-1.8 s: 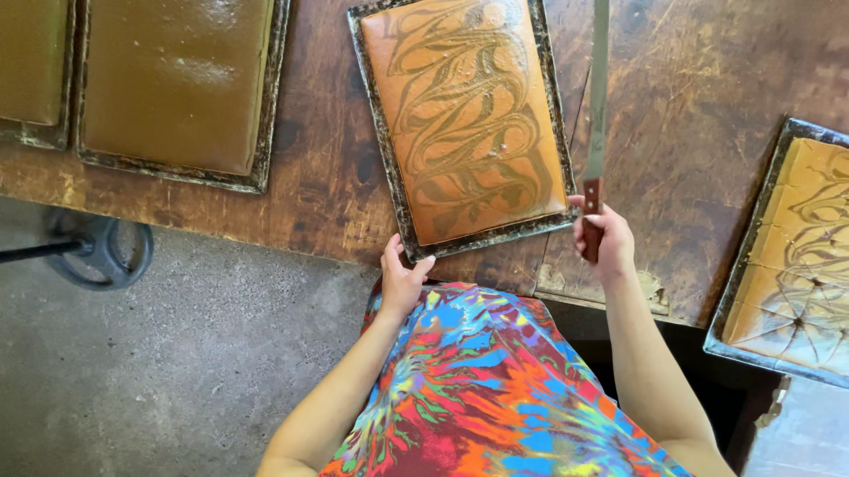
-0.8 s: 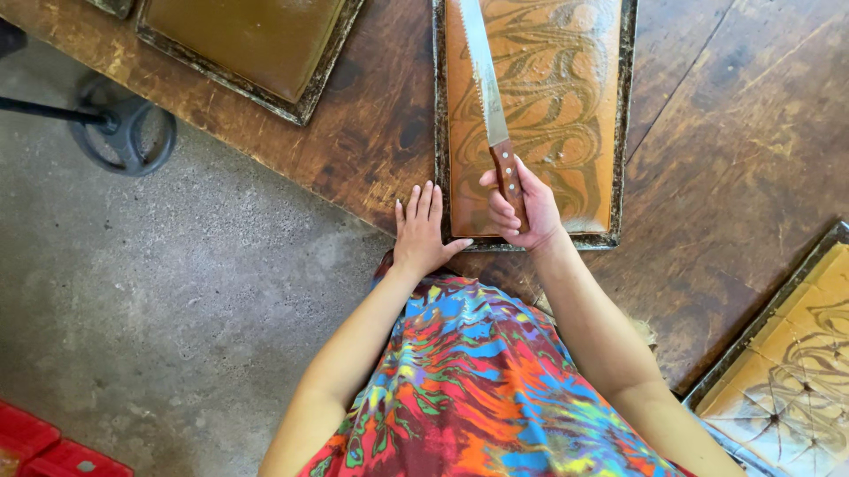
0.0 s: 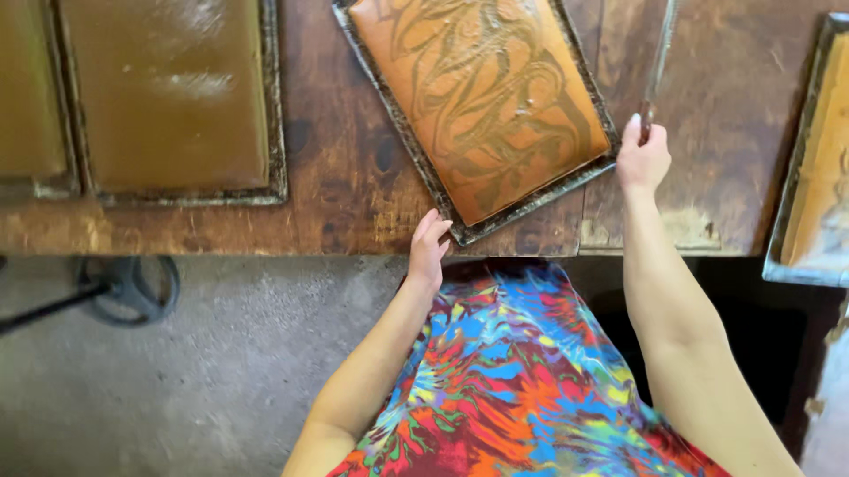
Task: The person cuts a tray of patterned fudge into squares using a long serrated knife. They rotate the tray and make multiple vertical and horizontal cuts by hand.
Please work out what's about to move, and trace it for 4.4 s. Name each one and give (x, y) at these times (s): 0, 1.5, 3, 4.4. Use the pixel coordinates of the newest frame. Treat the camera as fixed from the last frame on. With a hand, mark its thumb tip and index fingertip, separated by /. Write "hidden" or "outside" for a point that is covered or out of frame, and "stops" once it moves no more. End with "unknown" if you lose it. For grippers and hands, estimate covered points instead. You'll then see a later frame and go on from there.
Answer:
tray of orange marbled fudge: (475, 93) (503, 164) stops
long serrated knife with wooden handle: (658, 66) (612, 274) (605, 266) (540, 329)
left hand: (443, 224)/(436, 212) (436, 256)/(426, 272) (436, 251)/(423, 263) (439, 246)/(425, 257)
right hand: (635, 118)/(639, 134) (583, 328)/(568, 342) (576, 316)/(580, 313) (533, 379)/(534, 378)

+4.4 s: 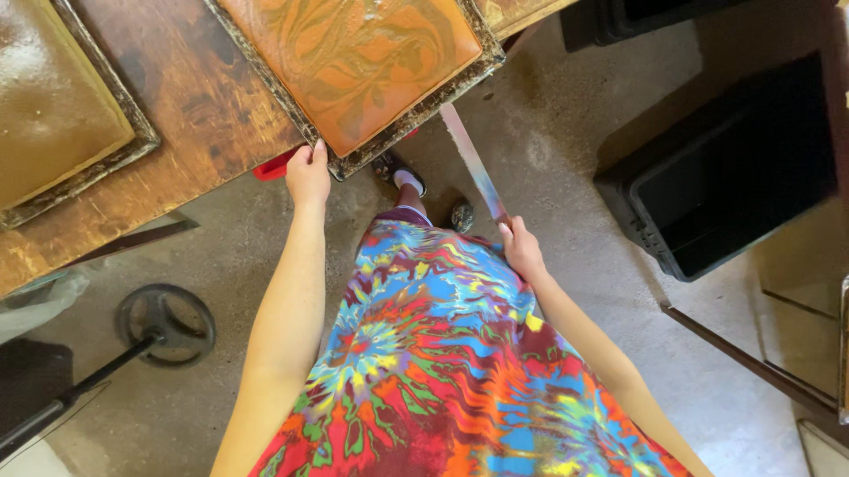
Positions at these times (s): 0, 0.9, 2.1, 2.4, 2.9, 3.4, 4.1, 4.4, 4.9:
long serrated knife with wooden handle: (478, 172) (458, 82) (665, 105) outside outside outside outside outside outside
left hand: (320, 143)/(319, 162) (321, 146)/(318, 164) (323, 133)/(325, 151) (323, 137)/(330, 159) (348, 146)/(280, 132) (362, 147)/(291, 121) (365, 147)/(292, 118) (367, 146)/(293, 117) (371, 154)/(291, 113)
right hand: (503, 227)/(507, 225) (475, 151)/(481, 152) (598, 153)/(624, 145) outside/(434, 5) outside/(270, 12) outside/(285, 23) outside outside outside

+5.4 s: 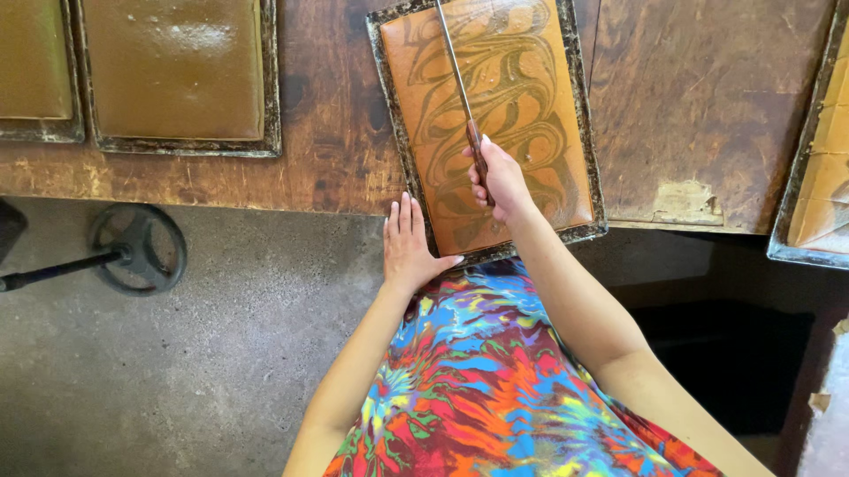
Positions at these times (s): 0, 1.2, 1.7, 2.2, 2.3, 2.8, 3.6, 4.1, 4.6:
long serrated knife with wooden handle: (463, 95) (461, 108) (482, 164) (483, 205) (483, 209) (493, 266) (569, 181) (520, 94) (518, 89)
right hand: (486, 138)/(468, 156) (483, 150)/(469, 169) (501, 205)/(484, 223) (498, 242)/(483, 253) (500, 255)/(484, 267) (501, 324)/(503, 308) (598, 255)/(572, 265) (542, 129)/(519, 147) (539, 125)/(517, 143)

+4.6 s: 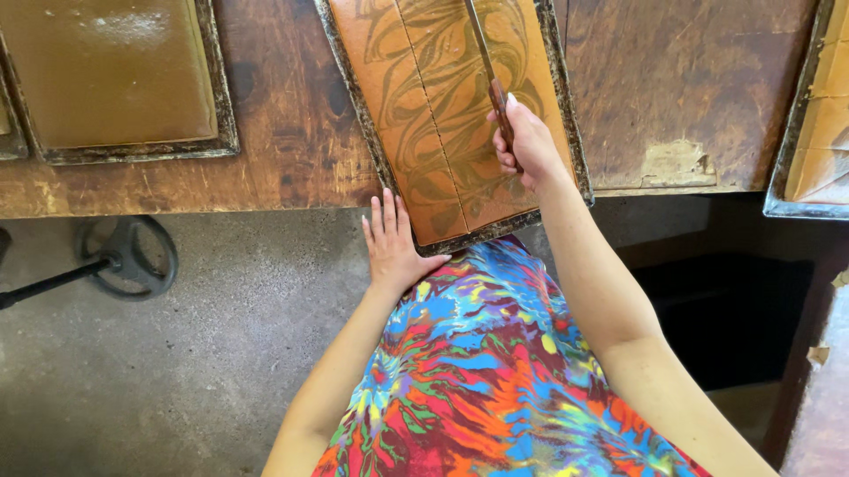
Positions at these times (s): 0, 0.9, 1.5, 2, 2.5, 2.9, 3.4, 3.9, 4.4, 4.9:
tray of orange marbled fudge: (448, 106) (448, 106) (448, 106) (448, 106) (448, 106) (443, 121) (517, 87) (529, 75) stops
long serrated knife with wooden handle: (487, 60) (492, 74) (504, 128) (515, 198) (531, 263) (584, 338) (573, 182) (463, 98) (463, 94) (469, 92)
left hand: (448, 260)/(394, 196) (447, 257)/(395, 193) (446, 259)/(393, 196) (444, 260)/(390, 198) (442, 261)/(386, 197) (402, 239)/(374, 221) (416, 178)/(418, 161) (410, 171)/(399, 186) (389, 201)/(382, 212) (397, 182)/(388, 193)
right hand: (513, 96)/(493, 118) (517, 115)/(501, 138) (529, 173)/(513, 192) (540, 248)/(524, 264) (555, 330)/(542, 334) (612, 399)/(584, 405) (600, 261)/(571, 268) (493, 155)/(472, 169) (491, 145)/(472, 162) (496, 146)/(476, 162)

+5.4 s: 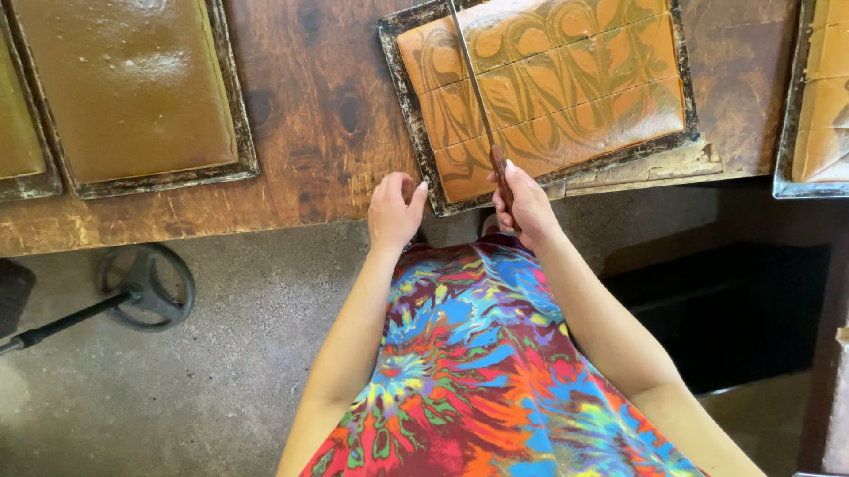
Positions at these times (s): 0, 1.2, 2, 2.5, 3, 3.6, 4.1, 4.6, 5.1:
long serrated knife with wooden handle: (484, 114) (477, 112) (475, 120) (494, 191) (509, 250) (559, 120) (526, 95) (522, 93) (527, 115)
left hand: (423, 186)/(409, 185) (467, 202)/(406, 140) (465, 202)/(404, 140) (466, 202)/(404, 142) (464, 201)/(402, 143) (461, 217)/(410, 151) stops
right hand: (512, 164)/(492, 180) (504, 165)/(488, 183) (500, 169)/(485, 189) (515, 235)/(500, 252) (531, 304)/(517, 308) (578, 191)/(552, 203) (552, 139)/(529, 158) (547, 138)/(528, 160) (551, 162)/(535, 183)

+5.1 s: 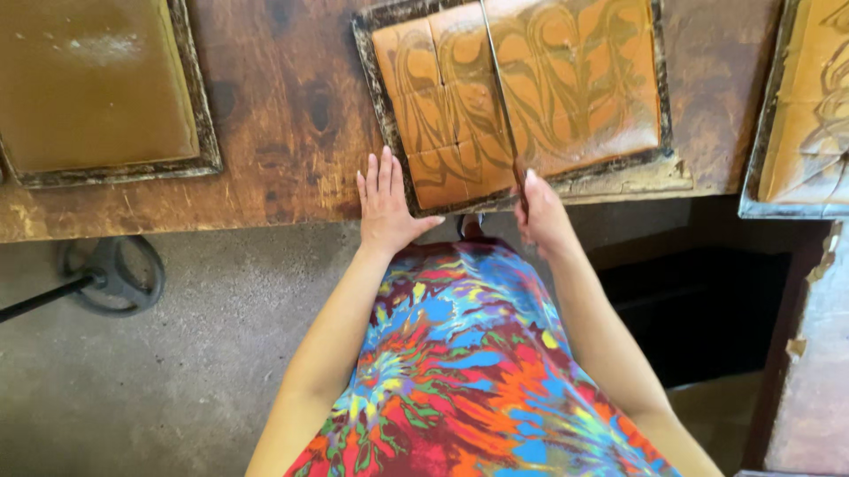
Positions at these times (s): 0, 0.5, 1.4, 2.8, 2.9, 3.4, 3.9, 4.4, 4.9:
long serrated knife with wooden handle: (508, 122) (507, 121) (553, 323) (566, 79) (573, 87) (574, 90) (571, 92) (553, 93) (567, 157)
left hand: (440, 221)/(391, 155) (440, 220)/(391, 154) (491, 200)/(469, 129) (529, 194)/(509, 121) (533, 192)/(517, 117) (532, 192)/(517, 119) (537, 187)/(511, 113) (533, 184)/(500, 113) (533, 182)/(503, 109)
right hand: (531, 169)/(516, 189) (534, 177)/(517, 198) (586, 371)/(560, 383) (592, 148)/(566, 164) (599, 153)/(573, 166) (602, 155)/(576, 171) (597, 143)/(574, 164) (583, 155)/(562, 174) (589, 197)/(567, 217)

